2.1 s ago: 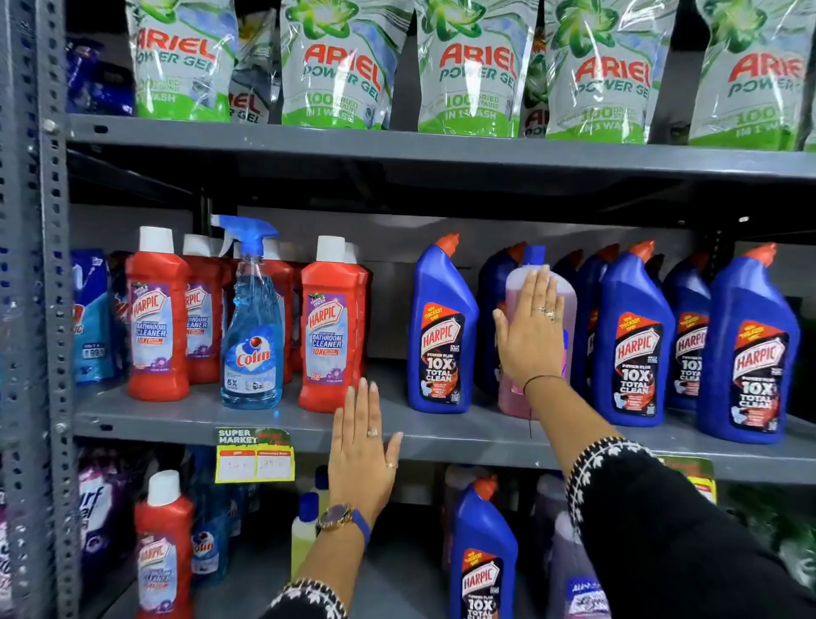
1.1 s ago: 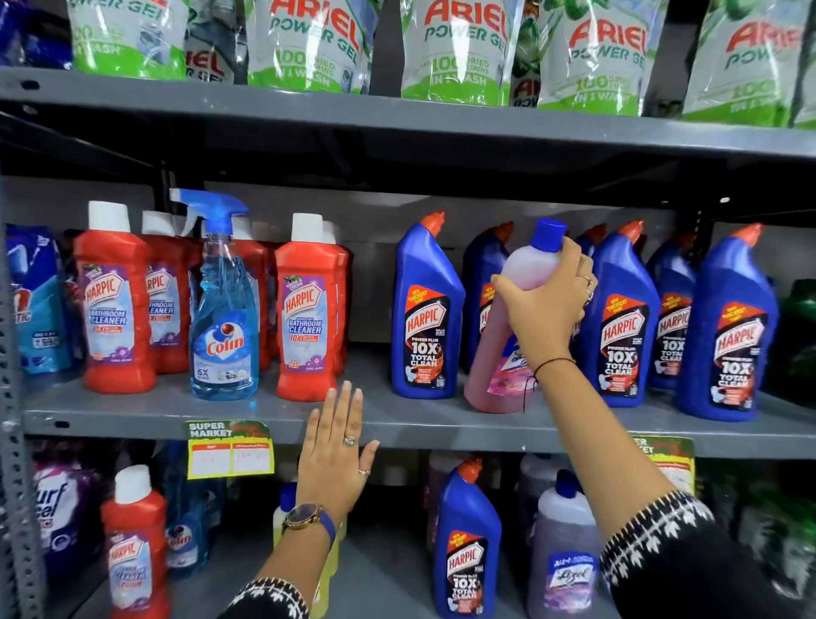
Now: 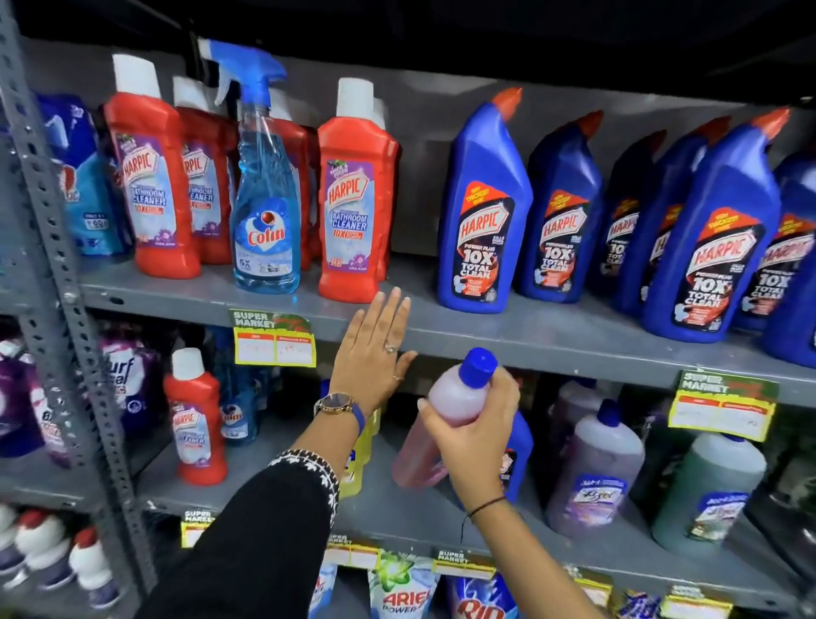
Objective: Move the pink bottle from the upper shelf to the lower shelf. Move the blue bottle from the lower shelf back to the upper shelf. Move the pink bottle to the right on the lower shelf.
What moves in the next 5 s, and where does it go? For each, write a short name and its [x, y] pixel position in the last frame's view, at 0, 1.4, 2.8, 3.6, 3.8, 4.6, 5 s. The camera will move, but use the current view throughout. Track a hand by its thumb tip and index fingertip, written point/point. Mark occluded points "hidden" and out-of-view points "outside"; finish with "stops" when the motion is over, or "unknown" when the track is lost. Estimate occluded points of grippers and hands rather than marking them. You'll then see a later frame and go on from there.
pink Lizol bottle: [440, 425] [411, 447] stops
blue Harpic toilet cleaner bottle: [513, 449] [494, 442] [589, 245] [600, 224] [610, 210] [599, 220] [593, 220]
right hand: [420, 399]/[474, 364] [459, 414]/[528, 399] [541, 206]/[644, 142] [524, 285]/[653, 237] [536, 267]/[663, 218] [535, 283]/[643, 233] [455, 359]/[519, 335]

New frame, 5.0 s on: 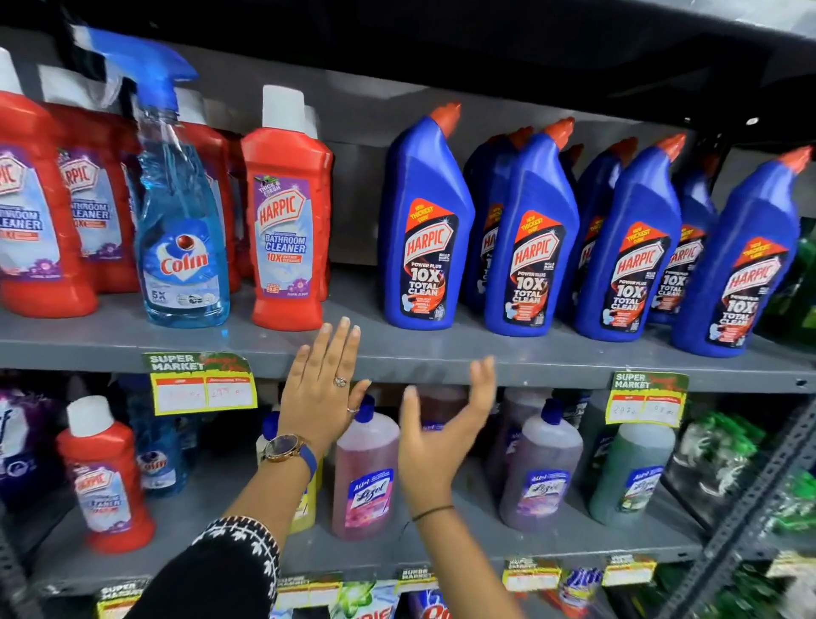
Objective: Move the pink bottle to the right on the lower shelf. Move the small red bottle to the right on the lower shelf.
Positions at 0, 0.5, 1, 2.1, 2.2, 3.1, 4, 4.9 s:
pink Lizol bottle: [365, 472] [357, 475] [423, 465] [443, 464] stops
small red Harpic bottle: [105, 476] [105, 476] [105, 476] [105, 476] [105, 476] [105, 476] [103, 474] [184, 460]
left hand: [363, 369]/[350, 322] [365, 370]/[352, 326] [365, 370]/[352, 326] [361, 373]/[343, 323] [361, 382]/[346, 327] [4, 393]/outside outside outside
right hand: [412, 388]/[475, 359] [325, 461]/[382, 410] [398, 446]/[452, 415] [420, 463]/[471, 415] [423, 468]/[481, 424] [83, 517]/[148, 440] [81, 503]/[126, 472] [183, 481]/[214, 458]

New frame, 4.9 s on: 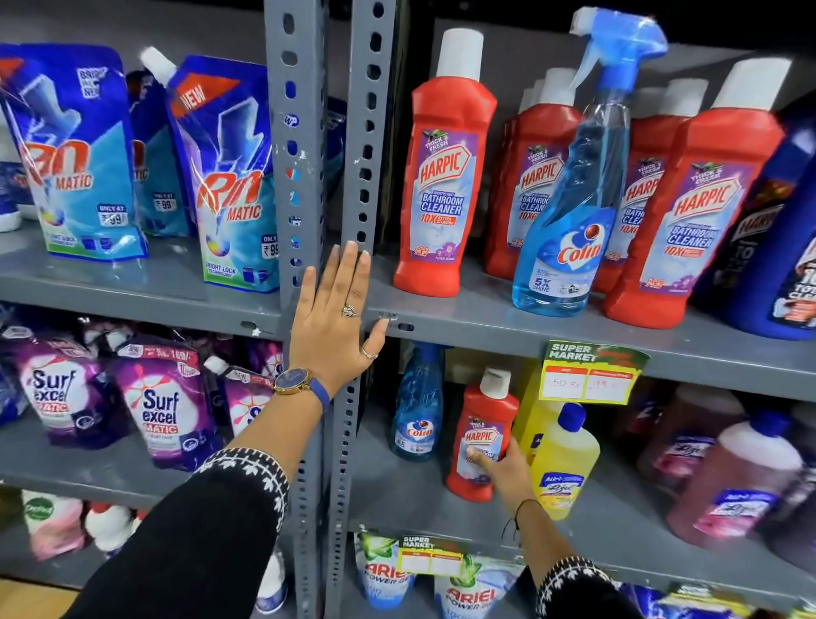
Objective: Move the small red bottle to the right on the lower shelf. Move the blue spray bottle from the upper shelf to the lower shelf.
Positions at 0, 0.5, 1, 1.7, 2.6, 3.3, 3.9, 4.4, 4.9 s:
small red Harpic bottle: [482, 437] [482, 436] [462, 443] stops
blue Colin spray bottle: [580, 181] [580, 181] [580, 181] [584, 184] [549, 157] [408, 407] [411, 423] stops
right hand: [467, 454]/[486, 436] [454, 450]/[513, 434] [413, 273]/[461, 239] [521, 234]/[614, 214] [461, 232]/[563, 178] [383, 424]/[433, 382] [379, 439]/[431, 421] [381, 441]/[431, 426] [445, 437]/[476, 440]

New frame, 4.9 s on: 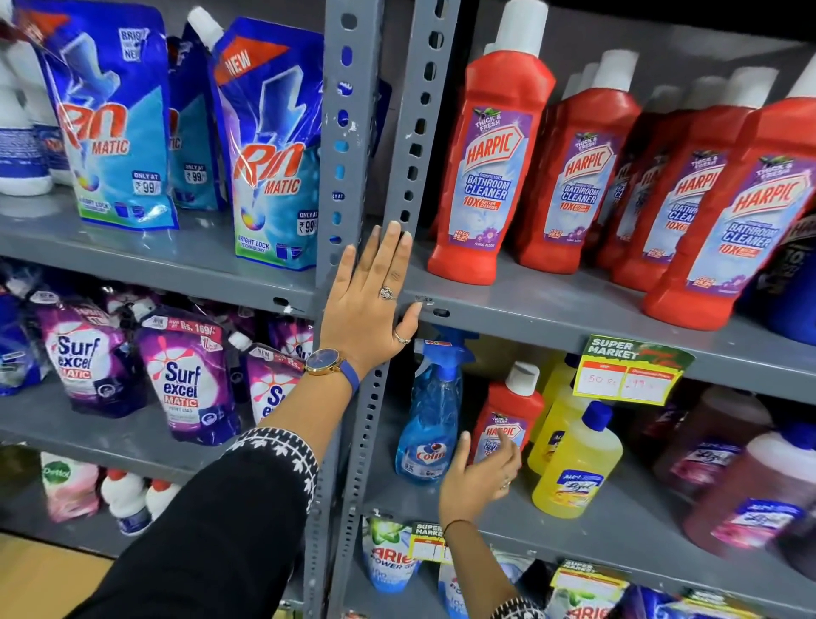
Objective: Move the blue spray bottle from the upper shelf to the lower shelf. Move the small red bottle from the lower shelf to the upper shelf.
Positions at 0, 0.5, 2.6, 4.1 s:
small red Harpic bottle: [505, 428] [511, 422] [628, 161] [637, 164]
right hand: [467, 427]/[496, 433] [473, 399]/[545, 404] [550, 142]/[675, 129] [536, 237]/[647, 208]

